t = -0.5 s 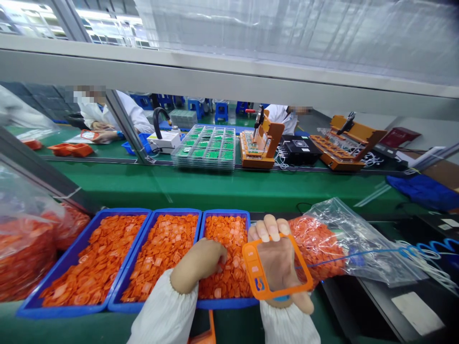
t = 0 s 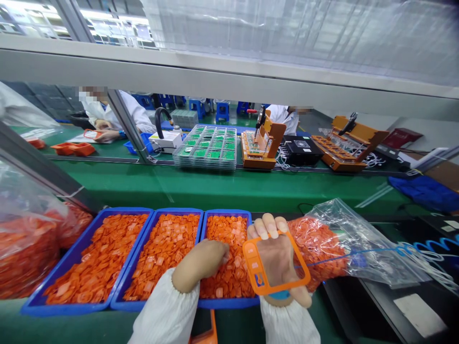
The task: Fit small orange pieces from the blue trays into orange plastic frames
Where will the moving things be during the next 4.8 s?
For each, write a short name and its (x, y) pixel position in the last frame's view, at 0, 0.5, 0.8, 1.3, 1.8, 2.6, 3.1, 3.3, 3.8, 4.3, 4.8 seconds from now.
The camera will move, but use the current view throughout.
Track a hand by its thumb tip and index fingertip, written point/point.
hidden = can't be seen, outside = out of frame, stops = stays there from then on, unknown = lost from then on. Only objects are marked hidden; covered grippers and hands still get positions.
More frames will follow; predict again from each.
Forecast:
orange plastic frame with button slots: (275, 263) (280, 263) (274, 258) (257, 260) (245, 266) (239, 272) (257, 257) (261, 258) (258, 267) (264, 274) (265, 266)
small orange button piece: hidden (222, 245) (222, 257) (238, 276) hidden hidden hidden hidden hidden (245, 280) (247, 284)
right hand: (326, 324)/(277, 234) (325, 312)/(282, 234) (286, 251)/(279, 231) (267, 315)/(258, 234) (254, 335)/(240, 243) (246, 339)/(229, 253) (281, 315)/(255, 235) (288, 317)/(266, 233) (261, 337)/(263, 244) outside/(274, 245) (248, 311)/(262, 229)

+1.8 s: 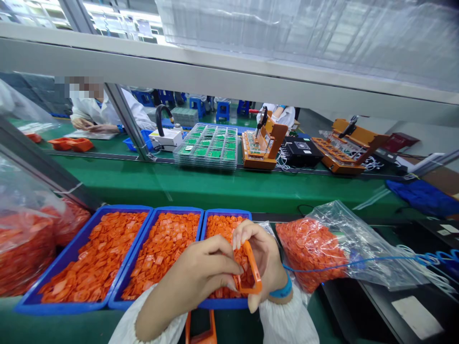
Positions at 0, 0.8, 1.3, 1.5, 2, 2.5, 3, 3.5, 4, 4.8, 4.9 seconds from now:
orange plastic frame with button slots: (247, 267) (240, 272) (259, 257) (264, 259) (261, 268) (267, 275) (269, 267) (268, 266) (267, 264) (266, 256) (263, 253)
small orange button piece: hidden hidden hidden hidden hidden (247, 280) (250, 285) (251, 284) (249, 282) (248, 271) (243, 260)
left hand: (241, 274)/(242, 274) (246, 278)/(242, 283) (249, 272)/(255, 278) (255, 278)/(247, 253) (250, 268)/(256, 280) (248, 286)/(257, 281) (243, 267)/(257, 282) (246, 269)/(264, 271) (247, 276)/(260, 281) (251, 270)/(244, 271) (244, 269)/(227, 270)
right hand: (257, 336)/(242, 243) (248, 340)/(231, 254) (284, 316)/(258, 236) (291, 319)/(268, 233) (266, 339)/(266, 245) outside/(277, 246) (252, 312)/(264, 229) (217, 287)/(251, 224) (221, 286)/(259, 229) (268, 310)/(268, 231) (268, 313)/(274, 232)

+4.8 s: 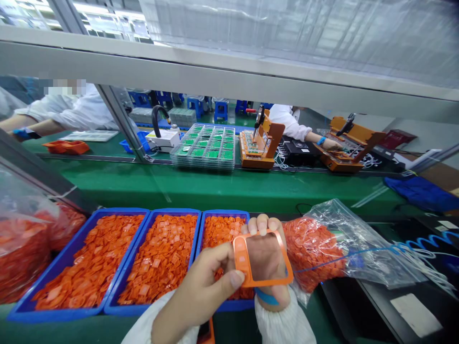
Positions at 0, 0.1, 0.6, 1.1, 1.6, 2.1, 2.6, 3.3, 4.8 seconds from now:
orange plastic frame with button slots: (263, 258) (259, 255) (253, 263) (259, 263) (253, 260) (248, 263) (245, 265) (244, 263) (242, 258)
small orange button piece: (245, 273) (239, 262) (231, 260) (231, 260) (231, 260) (226, 260) hidden hidden hidden
left hand: (247, 272)/(240, 273) (239, 272)/(223, 273) (253, 312)/(253, 329) (245, 291)/(247, 314) (240, 303)/(244, 329) (244, 299)/(254, 309) (243, 297)/(250, 312) (245, 298)/(250, 313) (237, 289)/(243, 299)
right hand: (264, 314)/(264, 232) (263, 317)/(271, 233) (254, 321)/(273, 247) (241, 297)/(281, 253) (262, 330)/(268, 238) (249, 291)/(263, 244) (246, 276)/(259, 248) (250, 265)/(257, 246) (237, 284)/(252, 241)

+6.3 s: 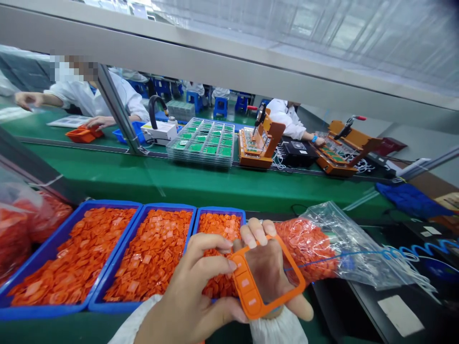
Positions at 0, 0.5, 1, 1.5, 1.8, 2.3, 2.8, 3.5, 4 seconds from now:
orange plastic frame with button slots: (265, 276) (259, 271) (248, 298) outside (185, 336) (185, 324) (183, 318) (183, 333) (190, 227)
small orange button piece: (252, 302) (244, 296) hidden hidden hidden hidden hidden hidden hidden
stack of orange plastic frames: hidden outside outside outside outside (188, 335) (185, 328) (184, 343) (194, 236)
left hand: (250, 319)/(234, 272) (235, 286)/(243, 281) (207, 328)/(231, 332) outside outside outside/(208, 319) (185, 335)/(198, 327) outside (192, 254)/(200, 246)
right hand: (328, 339)/(271, 234) (319, 318)/(260, 236) (285, 336)/(239, 252) (268, 343)/(215, 251) (288, 262)/(257, 233) (292, 253)/(269, 238) (288, 252)/(269, 239) (290, 248)/(272, 236) (300, 226)/(293, 224)

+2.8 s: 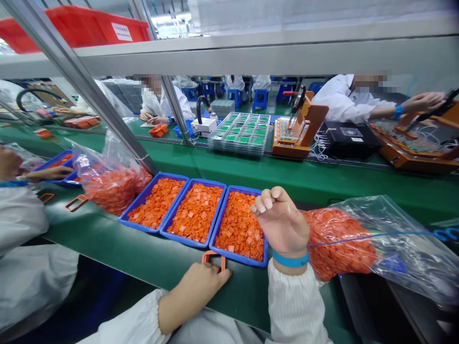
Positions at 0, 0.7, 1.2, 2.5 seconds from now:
orange plastic frame with button slots: (212, 265) (211, 274) (220, 197) (227, 161)
stack of orange plastic frames: (213, 270) (211, 280) (222, 204) (227, 166)
left hand: (212, 275)/(222, 276) (211, 292)/(214, 295) (220, 217)/(227, 213) (233, 167)/(233, 163)
right hand: (289, 208)/(275, 199) (292, 206)/(279, 199) (313, 197)/(310, 199) (331, 197)/(328, 205)

